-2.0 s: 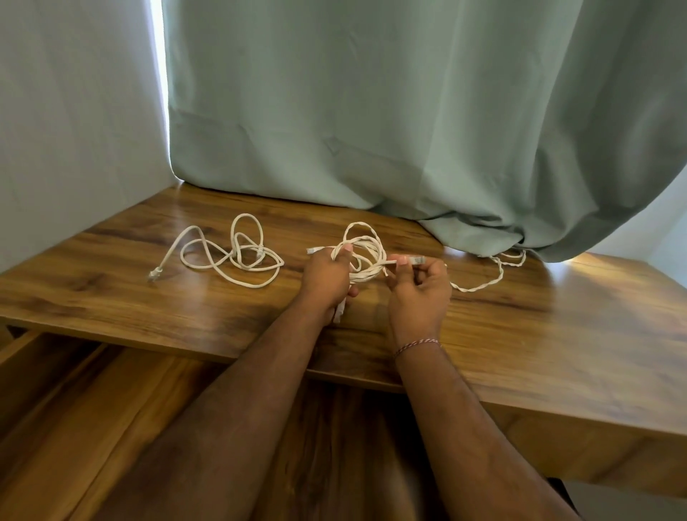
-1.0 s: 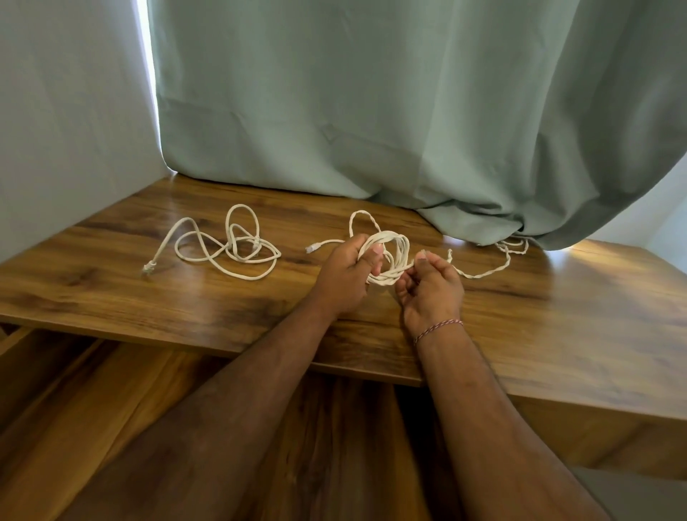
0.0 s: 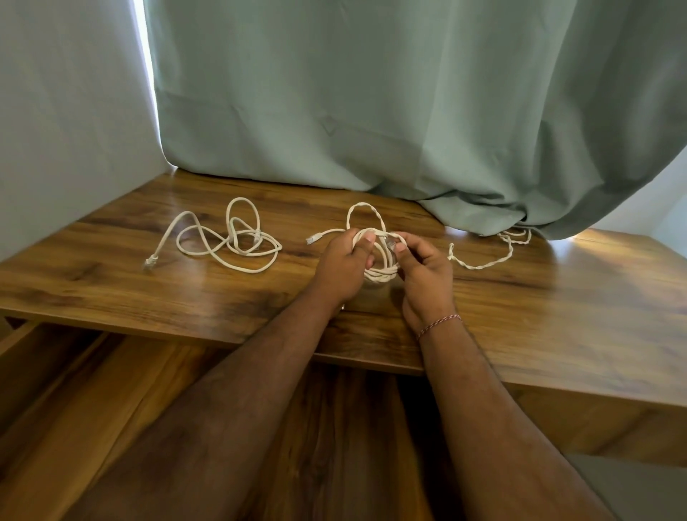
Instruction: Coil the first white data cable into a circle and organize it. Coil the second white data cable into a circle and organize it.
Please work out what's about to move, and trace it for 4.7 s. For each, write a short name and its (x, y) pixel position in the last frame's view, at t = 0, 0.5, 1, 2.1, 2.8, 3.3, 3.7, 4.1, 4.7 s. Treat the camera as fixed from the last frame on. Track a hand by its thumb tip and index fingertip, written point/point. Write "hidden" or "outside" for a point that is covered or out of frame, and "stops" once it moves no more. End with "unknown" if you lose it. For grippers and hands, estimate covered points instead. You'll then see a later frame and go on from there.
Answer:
white data cable: (377, 256) (380, 252) (372, 254) (391, 266) (417, 296) stops
white data cable: (224, 238) (224, 238) (224, 238) (224, 238) (224, 238) (253, 233) (229, 223) (291, 239) (312, 248)
left hand: (370, 230)/(378, 246) (369, 234)/(378, 244) (364, 230)/(374, 245) (374, 252)/(383, 265) (374, 247)/(384, 246) (239, 231)/(241, 204) (200, 226)/(193, 195) (275, 218)/(300, 210) (292, 256)/(305, 250)
right hand: (396, 247)/(391, 239) (368, 253)/(397, 237) (393, 244)/(403, 239) (414, 251)/(416, 242) (425, 244)/(412, 229) (268, 241)/(258, 229) (216, 259)/(217, 247) (290, 258)/(279, 256) (303, 255)/(275, 269)

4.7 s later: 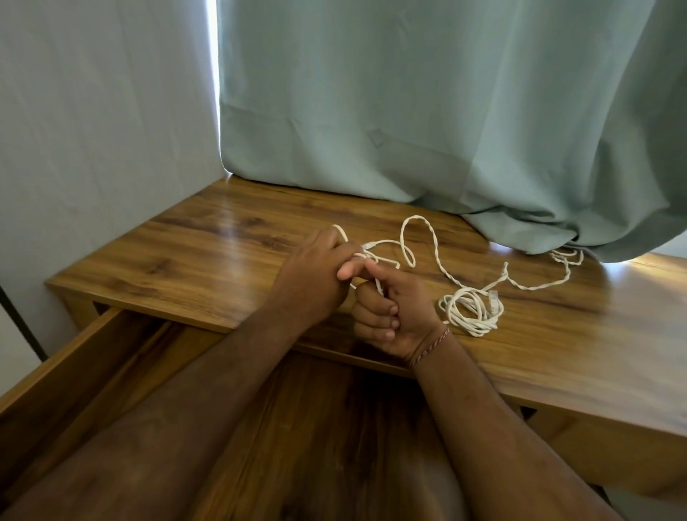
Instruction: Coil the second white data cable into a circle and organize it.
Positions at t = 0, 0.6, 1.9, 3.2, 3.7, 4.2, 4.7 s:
white data cable: (364, 258) (367, 276) (357, 279) (383, 265) (352, 273) (415, 259) (413, 269)
left hand: (346, 264)/(357, 259) (372, 278)/(376, 275) (330, 245)/(361, 219) (362, 266)/(346, 253) (359, 234)/(339, 234) (367, 275)/(357, 278) (379, 300)/(367, 304)
right hand: (360, 264)/(335, 276) (405, 237)/(394, 208) (356, 312)/(351, 329) (374, 270)/(381, 287) (370, 270)/(391, 305) (471, 227)/(458, 238) (406, 245)/(386, 244)

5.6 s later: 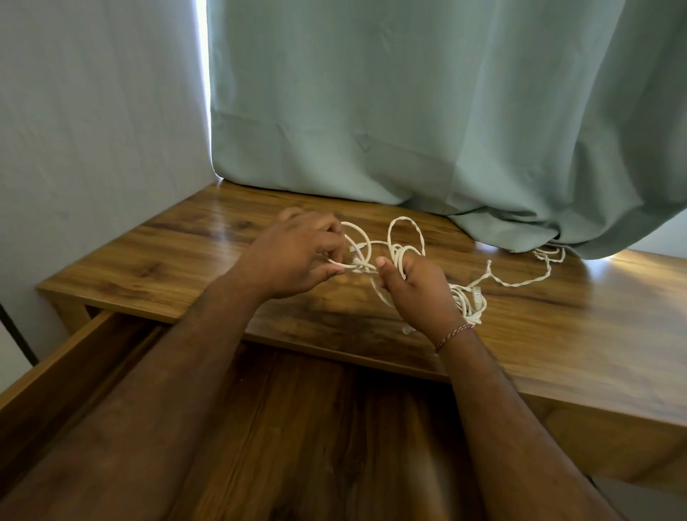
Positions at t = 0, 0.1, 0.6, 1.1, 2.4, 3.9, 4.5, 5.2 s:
white data cable: (378, 260) (374, 252) (349, 269) (379, 248) (367, 266) (331, 271) (379, 258) (364, 279)
left hand: (342, 272)/(336, 262) (331, 258)/(322, 254) (273, 229)/(271, 212) (375, 259)/(366, 245) (341, 277)/(349, 298) (310, 260)/(317, 247) (302, 287)/(308, 278) (317, 263)/(321, 270)
right hand: (379, 256)/(388, 284) (396, 244)/(397, 275) (405, 244)/(400, 270) (399, 245)/(391, 269) (391, 227)/(370, 218) (338, 272)/(336, 291) (406, 225)/(398, 225) (356, 290)/(347, 299)

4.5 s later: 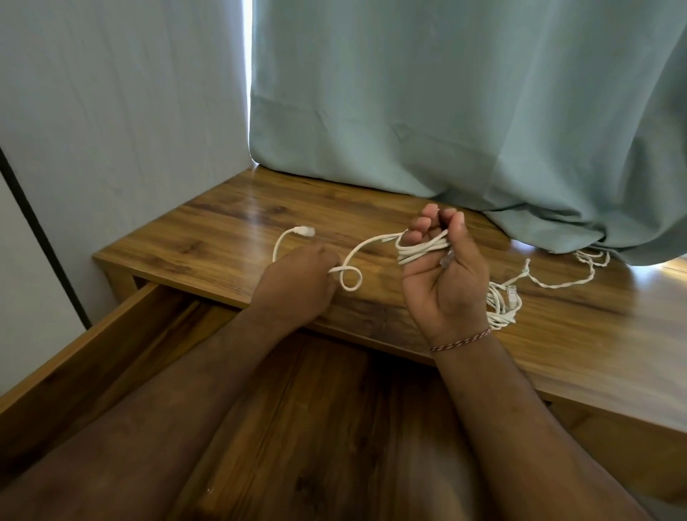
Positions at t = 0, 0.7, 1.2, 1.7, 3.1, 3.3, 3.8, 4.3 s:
white data cable: (416, 248) (400, 268) (378, 273) (408, 240) (367, 243) (356, 228) (369, 247) (353, 238)
left hand: (336, 272)/(342, 265) (357, 249)/(359, 256) (339, 229)/(342, 240) (374, 259)/(389, 250) (343, 218)/(356, 244) (327, 206)/(343, 230) (338, 224)/(354, 249) (320, 219)/(341, 241)
right hand: (449, 216)/(441, 215) (390, 279)/(380, 287) (385, 260)/(375, 298) (435, 221)/(426, 249) (407, 231)/(376, 259) (383, 250)/(368, 255) (368, 267)/(360, 256) (383, 257)/(377, 236)

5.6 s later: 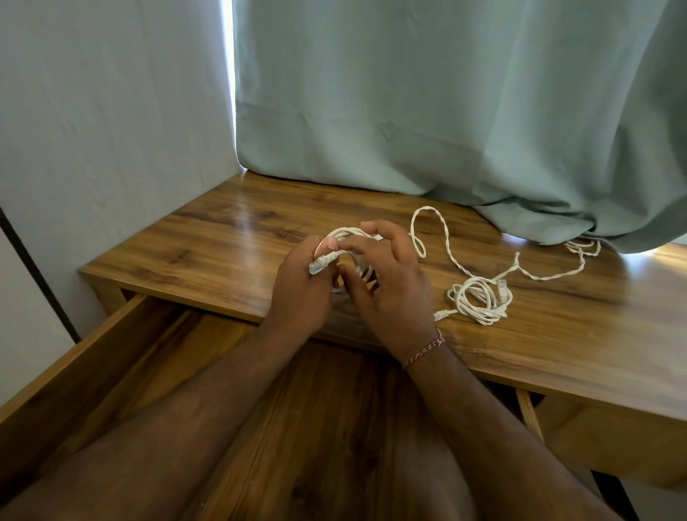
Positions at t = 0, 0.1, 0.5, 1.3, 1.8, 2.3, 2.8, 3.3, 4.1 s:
white data cable: (346, 247) (351, 255) (350, 259) (356, 273) (351, 272) (333, 271) (346, 266) (343, 268) (356, 284)
left hand: (334, 236)/(349, 252) (339, 238)/(349, 259) (334, 238)/(331, 253) (340, 249)/(344, 259) (332, 245)/(332, 248) (318, 244)/(312, 247) (330, 243)/(321, 248) (331, 248)/(325, 255) (339, 264)/(329, 284)
right hand: (345, 263)/(345, 240) (351, 262)/(352, 249) (379, 237)/(377, 239) (397, 255)/(374, 246) (377, 279)/(347, 277) (356, 276)/(335, 259) (350, 264)/(334, 238) (351, 257)/(354, 235) (389, 252)/(387, 268)

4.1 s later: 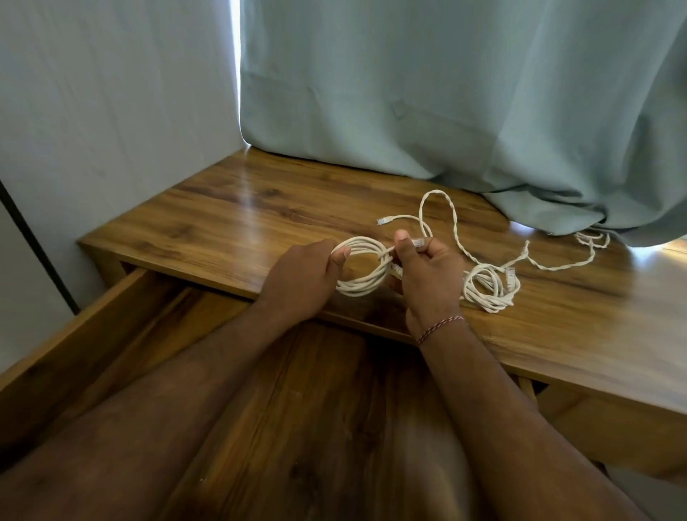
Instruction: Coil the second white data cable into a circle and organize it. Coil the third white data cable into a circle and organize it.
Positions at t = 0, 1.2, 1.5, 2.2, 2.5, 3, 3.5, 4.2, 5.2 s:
white data cable: (362, 265) (357, 274) (355, 273) (352, 270) (351, 272) (337, 276) (335, 279) (342, 282) (409, 271)
left hand: (346, 244)/(334, 265) (349, 241)/(347, 243) (346, 239)/(348, 242) (345, 233)/(348, 241) (346, 235)/(350, 246) (337, 230)/(355, 242) (338, 240)/(357, 249) (344, 240)/(358, 256) (393, 237)/(398, 253)
right hand: (397, 234)/(394, 251) (372, 249)/(359, 246) (371, 250)/(357, 246) (355, 256)/(352, 245) (367, 257)/(358, 235) (359, 255)/(353, 235) (351, 261)/(346, 255) (357, 261)/(355, 248) (446, 242)/(436, 228)

